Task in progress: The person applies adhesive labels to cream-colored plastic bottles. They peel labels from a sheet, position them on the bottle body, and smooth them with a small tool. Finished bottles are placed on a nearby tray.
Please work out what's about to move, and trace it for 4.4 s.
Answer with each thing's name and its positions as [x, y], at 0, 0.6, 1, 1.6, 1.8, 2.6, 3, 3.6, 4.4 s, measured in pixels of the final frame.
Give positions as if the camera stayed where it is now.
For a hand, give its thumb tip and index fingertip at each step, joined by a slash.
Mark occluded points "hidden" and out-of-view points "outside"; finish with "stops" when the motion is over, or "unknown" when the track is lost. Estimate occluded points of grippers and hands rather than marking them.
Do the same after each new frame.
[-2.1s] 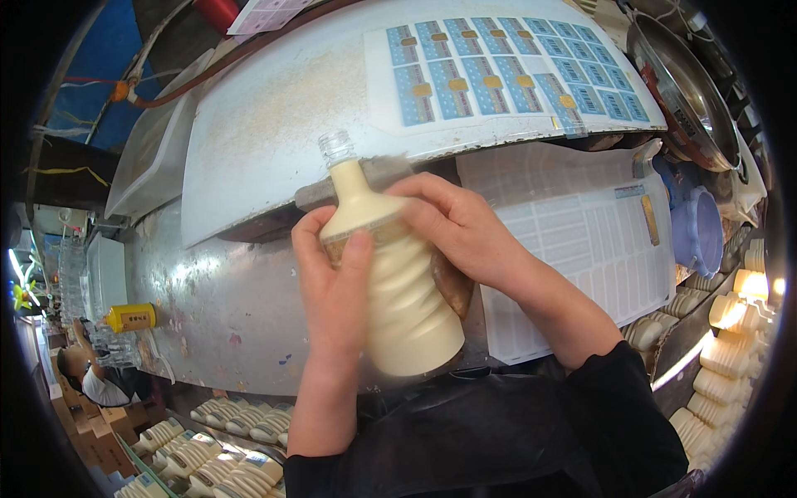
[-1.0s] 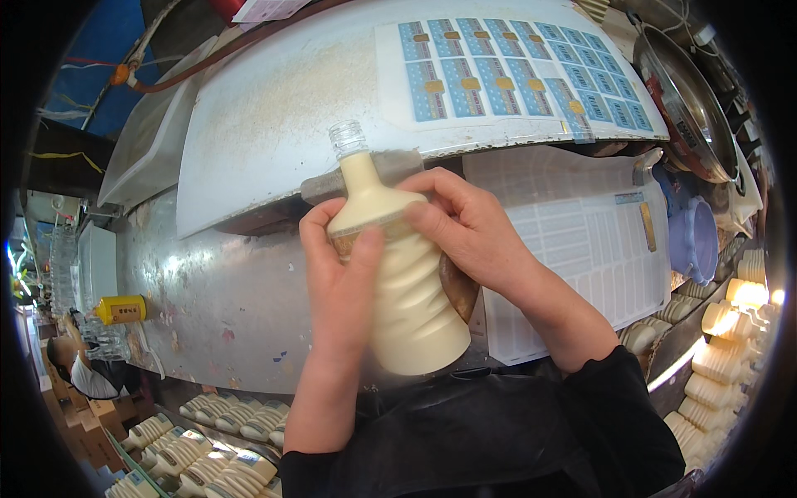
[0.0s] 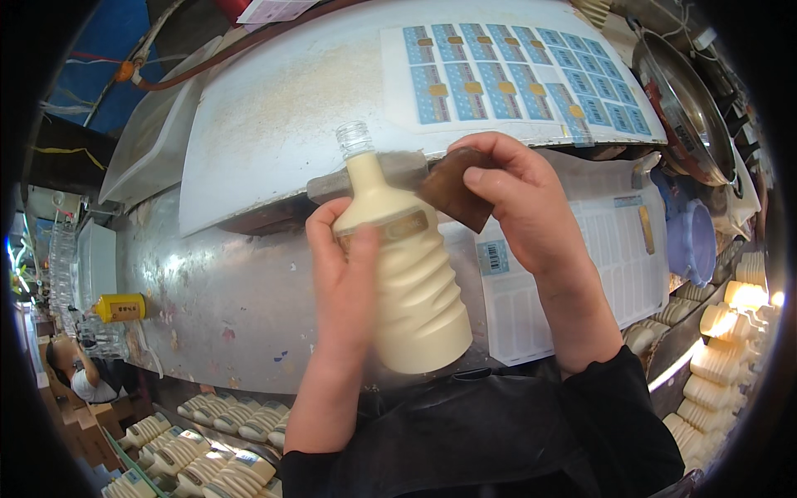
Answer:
flat brown scraper: [458, 189] [412, 202] [471, 279] [460, 280] [461, 280] [464, 278] [455, 276] [453, 274] [430, 202]
left hand: [366, 222]/[352, 204] [368, 221]/[354, 204] [349, 219]/[351, 203] [358, 221]/[350, 204] [358, 220]/[350, 203] [359, 221]/[350, 204] [358, 219]/[352, 203] [357, 221]/[355, 202] [341, 221]/[351, 203]
right hand: [466, 172]/[447, 152] [425, 181]/[429, 160] [425, 197]/[421, 194] [413, 214]/[418, 201] [416, 211]/[417, 202] [415, 208]/[413, 200] [405, 216]/[419, 204] [406, 217]/[420, 201] [444, 202]/[447, 165]

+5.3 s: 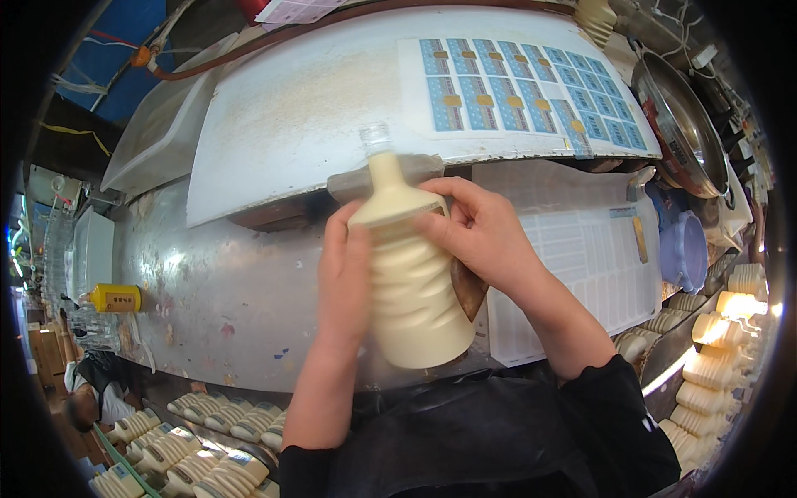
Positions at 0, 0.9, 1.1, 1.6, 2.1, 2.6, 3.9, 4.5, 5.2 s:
flat brown scraper: [468, 289] [471, 288] [470, 289] [469, 289] [467, 283] [468, 281] [489, 287] [481, 269] [472, 275]
left hand: [349, 221]/[368, 205] [343, 217]/[372, 206] [360, 216]/[379, 204] [356, 216]/[379, 203] [368, 211]/[385, 207] [375, 207]/[387, 208] [417, 272]/[393, 230] [378, 223]/[366, 204] [357, 222]/[366, 210]
right hand: [419, 222]/[426, 195] [420, 224]/[430, 197] [421, 224]/[428, 197] [421, 224]/[428, 199] [414, 210]/[435, 202] [415, 211]/[434, 202] [446, 228]/[438, 195] [440, 203]/[424, 193] [431, 206]/[414, 194]

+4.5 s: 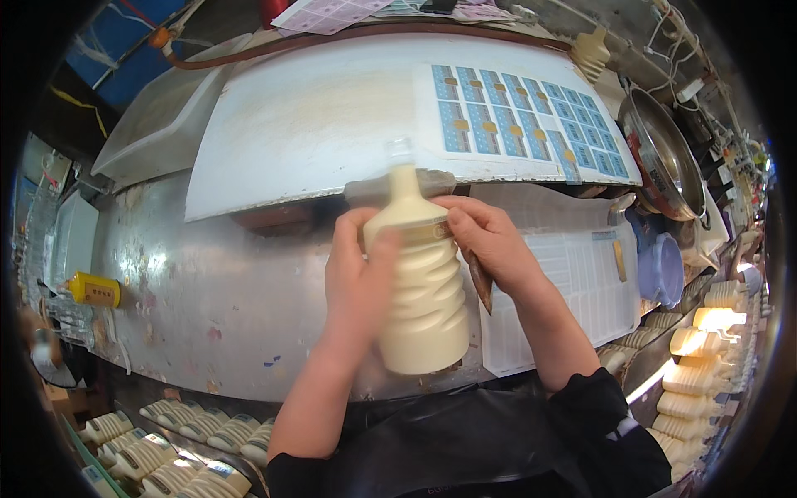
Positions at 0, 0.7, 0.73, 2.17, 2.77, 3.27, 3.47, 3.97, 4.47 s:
flat brown scraper: [481, 280] [472, 285] [472, 285] [382, 166] [392, 165] [440, 186] [452, 185] [441, 184] [432, 191]
left hand: [389, 231]/[374, 214] [368, 229]/[374, 219] [368, 229]/[373, 219] [442, 279]/[389, 227] [448, 277]/[393, 222] [412, 236]/[380, 218] [379, 231]/[380, 216] [423, 309]/[370, 237] [429, 307]/[362, 246]
right hand: [447, 217]/[429, 208] [439, 219]/[420, 208] [438, 219]/[420, 208] [406, 191]/[398, 157] [410, 191]/[396, 154] [450, 183]/[447, 153] [465, 185]/[464, 154] [450, 186]/[449, 155] [451, 185]/[446, 154]

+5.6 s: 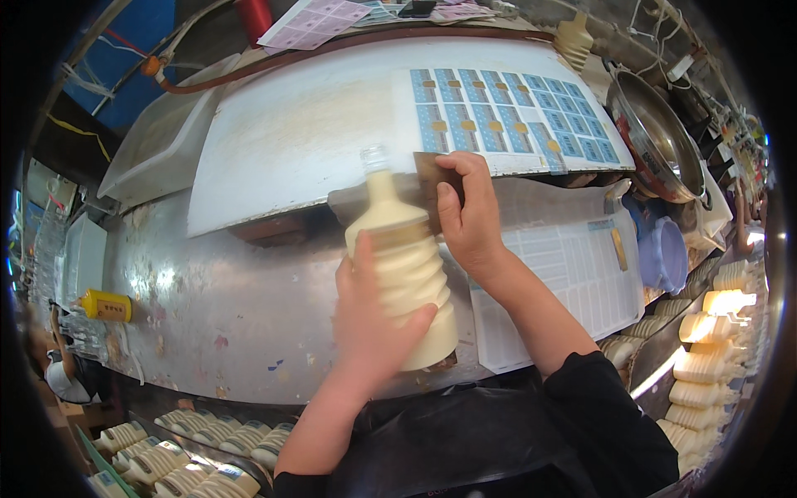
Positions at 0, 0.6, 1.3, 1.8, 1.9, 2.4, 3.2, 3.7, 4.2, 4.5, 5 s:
cream ribbed bottle: [401, 268] [398, 267] [400, 267] [398, 269] [399, 269] [400, 251] [399, 267] [394, 269] [397, 266] stops
flat brown scraper: [432, 187] [391, 181] [410, 177] [430, 180] [446, 186] [495, 218] [545, 253] [561, 228] [536, 283] [517, 318] [480, 373]
blue label with gold seal: [549, 146] [549, 146] [549, 146] [549, 146] [549, 146] [549, 146] [549, 146] [552, 163] [413, 343] [414, 338] [417, 331]
left hand: [425, 308]/[357, 231] [428, 303]/[342, 241] [427, 306]/[363, 232] [415, 304]/[340, 233] [417, 304]/[338, 236] [409, 293]/[352, 245] [412, 323]/[343, 268] [412, 348]/[347, 297] [406, 352]/[358, 294] [397, 329]/[361, 292] [392, 322]/[361, 283]
right hand: [443, 186]/[442, 159] [406, 183]/[401, 155] [426, 183]/[417, 157] [445, 186]/[446, 156] [454, 192]/[461, 158] [346, 295]/[342, 284] [547, 205]/[547, 192] [558, 183]/[551, 171] [459, 353]/[441, 343] [469, 345]/[446, 338] [444, 323]/[439, 294]

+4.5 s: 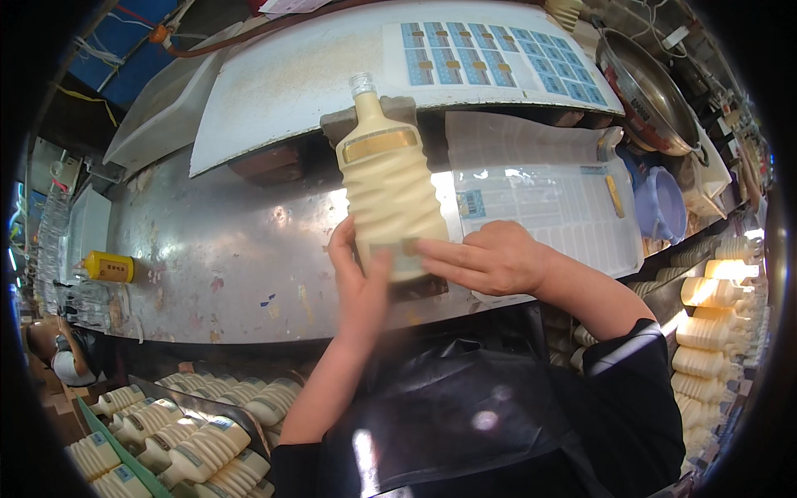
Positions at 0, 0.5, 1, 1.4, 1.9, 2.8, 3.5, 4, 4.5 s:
flat brown scraper: [509, 246] [473, 304] [472, 300] [473, 300] [473, 300] [471, 300] [471, 301] [489, 286] [494, 301]
blue label with gold seal: [401, 253] [405, 251] [404, 252] [405, 252] [406, 251] [403, 251] [405, 251] [423, 247] [409, 251]
left hand: [386, 249]/[352, 216] [381, 242]/[353, 210] [382, 247]/[354, 212] [382, 245]/[358, 212] [382, 245]/[356, 213] [349, 254]/[348, 221] [371, 249]/[352, 219] [407, 267]/[364, 229] [400, 273]/[364, 235]
right hand: [459, 269]/[434, 258] [434, 247]/[430, 222] [428, 249]/[425, 224] [428, 250]/[425, 224] [430, 247]/[426, 223] [435, 238]/[424, 218] [435, 238]/[424, 218] [463, 222]/[444, 221] [464, 244]/[444, 225]

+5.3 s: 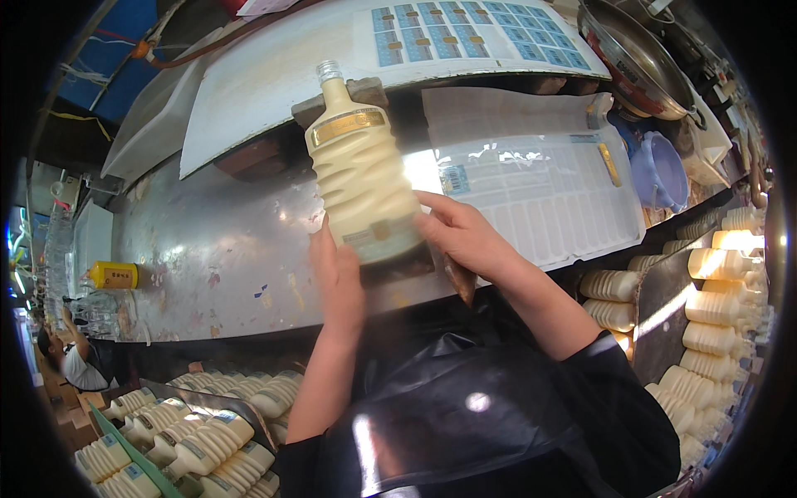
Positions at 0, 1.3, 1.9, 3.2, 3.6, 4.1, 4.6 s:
flat brown scraper: [461, 279] [357, 274] [447, 239] [363, 268] [404, 254] [398, 260] [414, 259]
blue label with gold seal: [380, 234] [389, 230] [389, 234] [410, 223] [393, 231] [388, 232] [382, 236]
left hand: [358, 246]/[332, 208] [328, 232]/[338, 207] [345, 237]/[335, 209] [382, 252]/[346, 213] [386, 252]/[328, 207] [356, 225]/[330, 204] [343, 232]/[330, 209]
right hand: [414, 221]/[409, 200] [397, 280]/[377, 262] [450, 229]/[454, 214] [393, 295]/[380, 280] [411, 244]/[416, 222] [409, 248]/[411, 228] [430, 239]/[433, 220]

